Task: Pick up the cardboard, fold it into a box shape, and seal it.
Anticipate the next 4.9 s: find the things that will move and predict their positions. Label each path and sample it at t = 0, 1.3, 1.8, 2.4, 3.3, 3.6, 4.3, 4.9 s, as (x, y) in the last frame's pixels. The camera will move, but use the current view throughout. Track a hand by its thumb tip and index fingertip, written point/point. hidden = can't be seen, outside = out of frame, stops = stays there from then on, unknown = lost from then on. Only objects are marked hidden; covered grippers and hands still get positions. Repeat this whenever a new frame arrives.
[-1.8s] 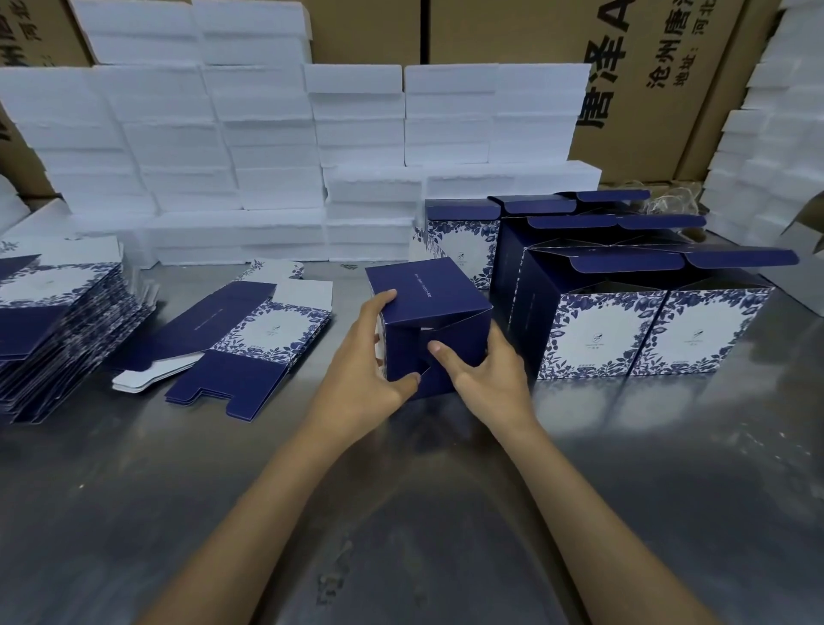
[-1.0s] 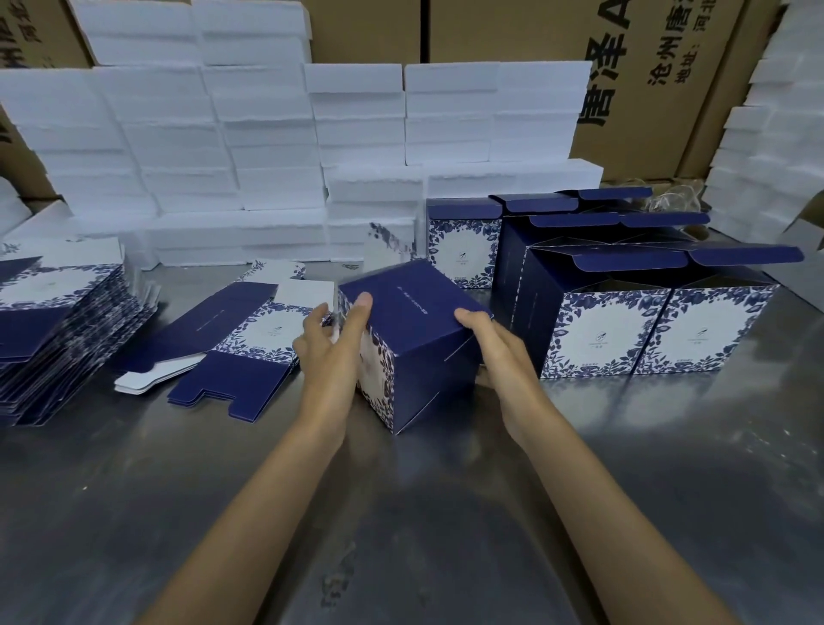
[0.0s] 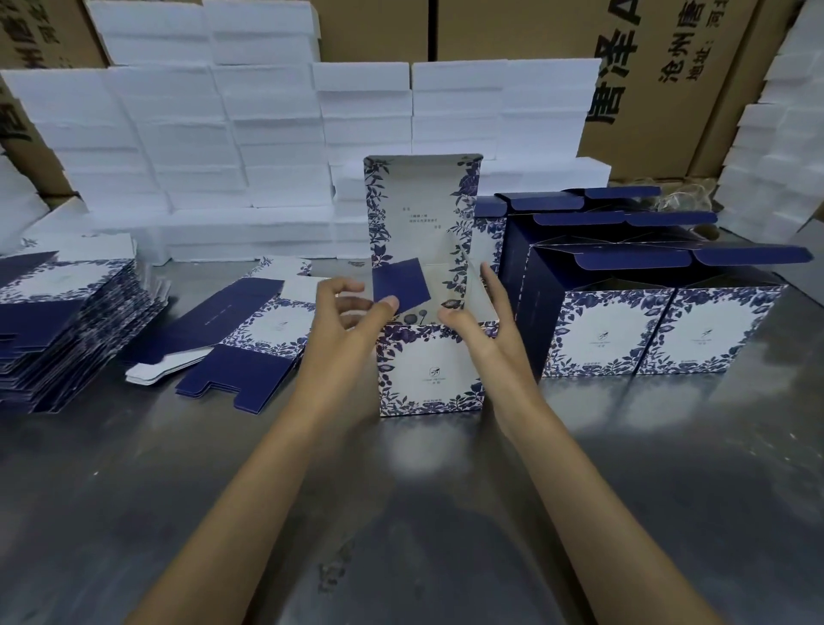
navy floral cardboard box: (429, 348) (432, 355) (429, 361) (429, 371) (436, 382) (434, 383) (440, 379) (441, 379)
left hand: (390, 298)/(377, 292) (380, 281)/(367, 301) (392, 291)/(390, 276) (393, 295)/(396, 268) (392, 305)/(398, 283) (392, 306)/(386, 291) (390, 303)/(390, 292) (407, 281)/(411, 303)
right hand: (436, 310)/(474, 260) (442, 322)/(471, 272) (464, 291)/(447, 287) (467, 317)/(522, 333) (473, 292)/(502, 316) (467, 291)/(482, 311) (477, 302)/(463, 297) (438, 285)/(436, 303)

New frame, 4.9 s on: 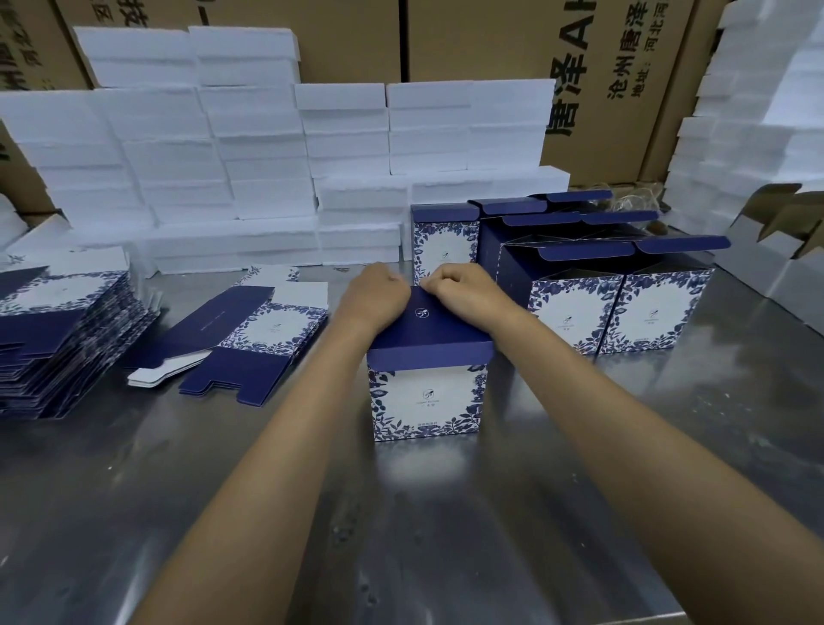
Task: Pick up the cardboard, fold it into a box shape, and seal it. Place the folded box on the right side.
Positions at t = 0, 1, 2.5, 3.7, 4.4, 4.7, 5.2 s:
navy floral cardboard box: (429, 365) (435, 371) (456, 325) (467, 243) (436, 257) stops
navy floral cardboard box: (245, 331) (245, 331) (245, 331) (245, 331) (237, 324) (224, 320) (319, 279)
left hand: (394, 278)/(398, 298) (377, 287)/(382, 296) (421, 314)/(420, 302) (448, 273)/(421, 231) (295, 333)/(222, 304) (295, 305)/(222, 279) (391, 320)/(331, 268)
right hand: (422, 281)/(420, 297) (401, 307)/(418, 314) (464, 316)/(463, 299) (455, 306)/(459, 243) (355, 360)/(362, 324) (331, 319)/(332, 316) (374, 283)/(371, 277)

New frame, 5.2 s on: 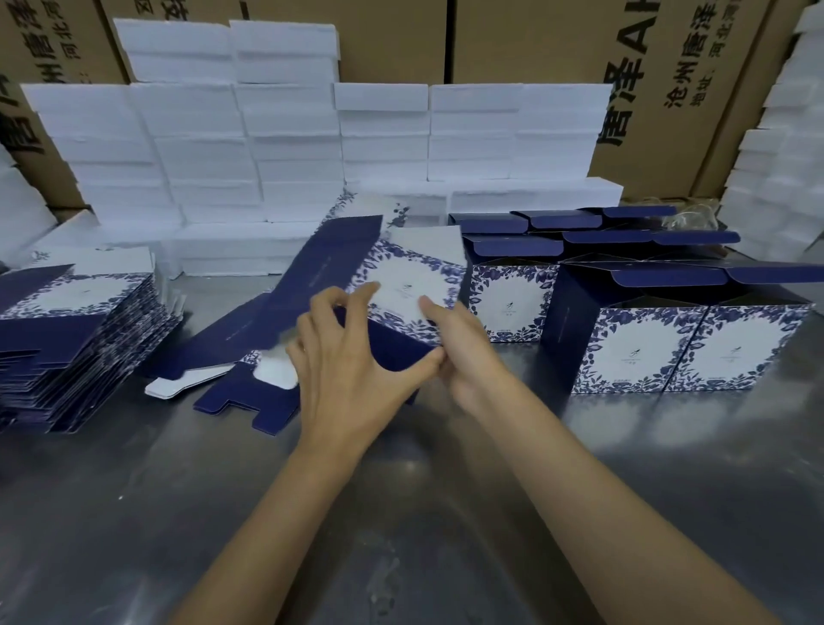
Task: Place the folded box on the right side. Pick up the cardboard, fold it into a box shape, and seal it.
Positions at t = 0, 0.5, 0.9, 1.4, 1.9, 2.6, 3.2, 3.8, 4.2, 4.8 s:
navy floral cardboard box: (360, 296) (393, 319) (400, 335) (400, 343) (424, 364) (414, 359) (419, 317) (424, 343) (416, 345) (408, 348)
left hand: (440, 348)/(375, 284) (331, 306)/(329, 318) (346, 325)/(353, 311) (364, 306)/(376, 281) (411, 352)/(342, 299) (310, 300)/(322, 338) (348, 321)/(324, 301) (424, 369)/(417, 303) (417, 366)/(399, 302) (388, 372)/(387, 312)
right hand: (418, 301)/(412, 293) (471, 333)/(461, 316) (473, 325)/(475, 312) (475, 307)/(413, 338) (482, 354)/(466, 344) (499, 318)/(473, 336) (511, 317)/(488, 309) (479, 371)/(448, 328) (432, 388)/(441, 349) (441, 396)/(471, 408)

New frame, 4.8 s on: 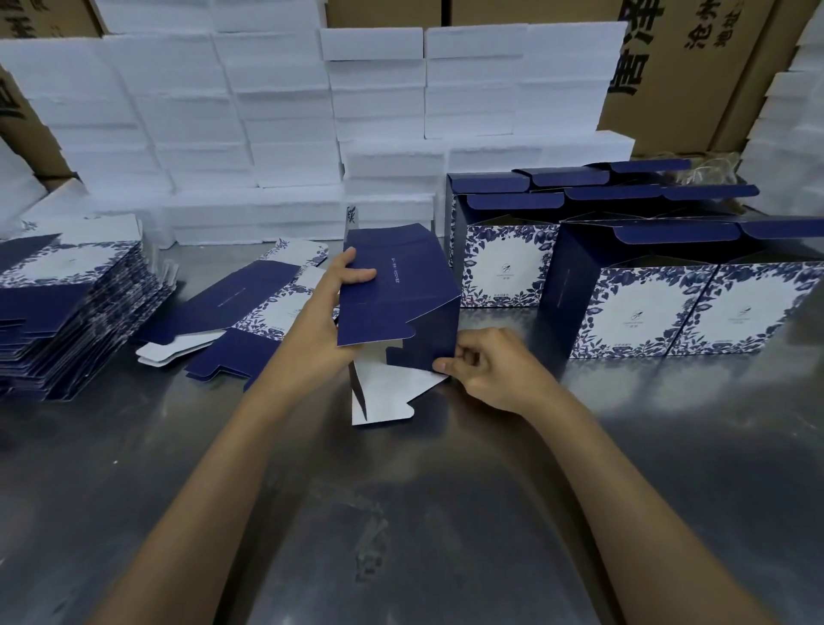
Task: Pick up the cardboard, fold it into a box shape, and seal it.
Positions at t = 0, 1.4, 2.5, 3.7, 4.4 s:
left hand: (378, 338)/(377, 277) (399, 384)/(387, 264) (383, 310)/(390, 286) (413, 399)/(434, 419) (390, 313)/(393, 277)
right hand: (435, 363)/(465, 374) (411, 318)/(413, 285) (419, 307)/(413, 285) (435, 319)/(425, 281) (457, 357)/(430, 276)

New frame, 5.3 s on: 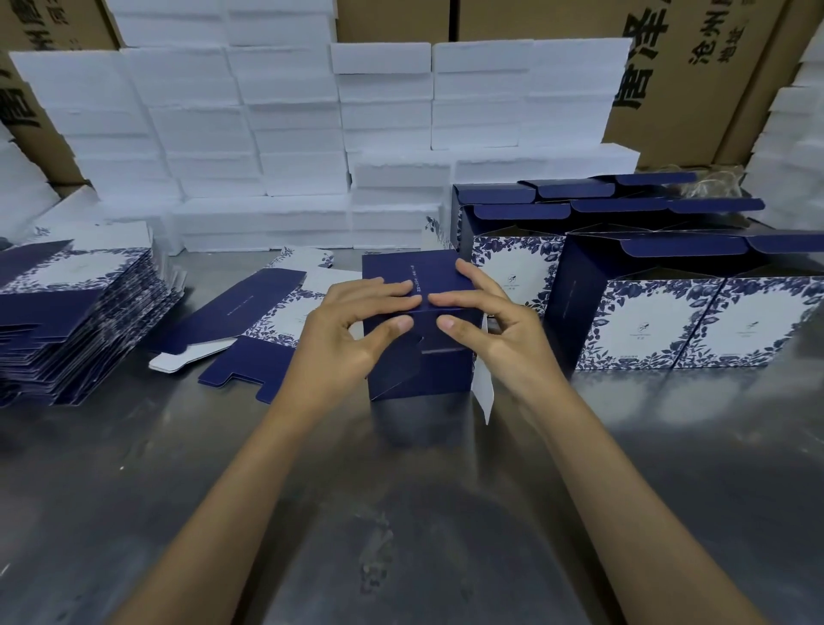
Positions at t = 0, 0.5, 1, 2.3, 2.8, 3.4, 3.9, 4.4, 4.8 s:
navy floral cardboard box: (420, 325) (425, 317) (422, 321) (429, 318) (404, 300) (440, 342) (447, 342) (452, 351) (442, 353)
left hand: (407, 320)/(417, 296) (411, 336)/(416, 330) (426, 356)/(416, 337) (400, 288)/(372, 259) (390, 281)/(302, 218) (396, 293)/(415, 286) (386, 287)/(416, 289) (390, 275)/(399, 274) (390, 281)/(393, 268)
right hand: (440, 322)/(433, 296) (474, 328)/(469, 272) (481, 349)/(458, 298) (429, 331)/(447, 307) (484, 319)/(472, 285) (453, 304)/(482, 244) (470, 306)/(482, 250) (479, 303)/(478, 254) (480, 298)/(475, 270)

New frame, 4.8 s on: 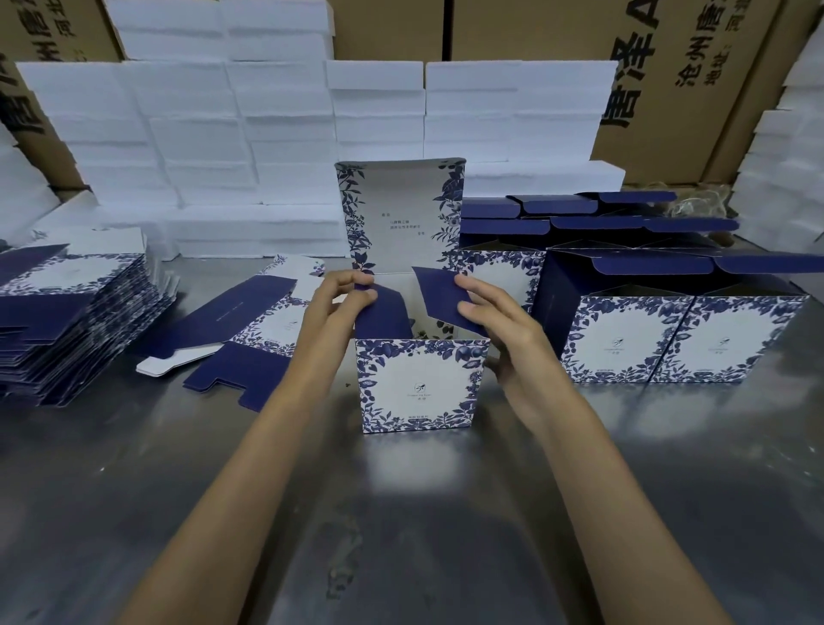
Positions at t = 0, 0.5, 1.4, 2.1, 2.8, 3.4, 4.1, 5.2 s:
navy floral cardboard box: (420, 363) (415, 366) (416, 376) (422, 374) (430, 384) (437, 383) (437, 356) (453, 343)
left hand: (372, 292)/(374, 279) (371, 296)/(375, 280) (371, 307)/(362, 259) (367, 296)/(382, 286) (404, 280)/(405, 298) (381, 283)/(389, 309) (443, 309)/(430, 307) (417, 329)/(421, 309)
right hand: (456, 311)/(453, 283) (456, 316)/(485, 339) (456, 295)/(463, 315) (463, 290)/(436, 269) (427, 292)/(425, 314) (470, 277)/(466, 282) (433, 350)/(433, 315) (503, 331)/(461, 313)

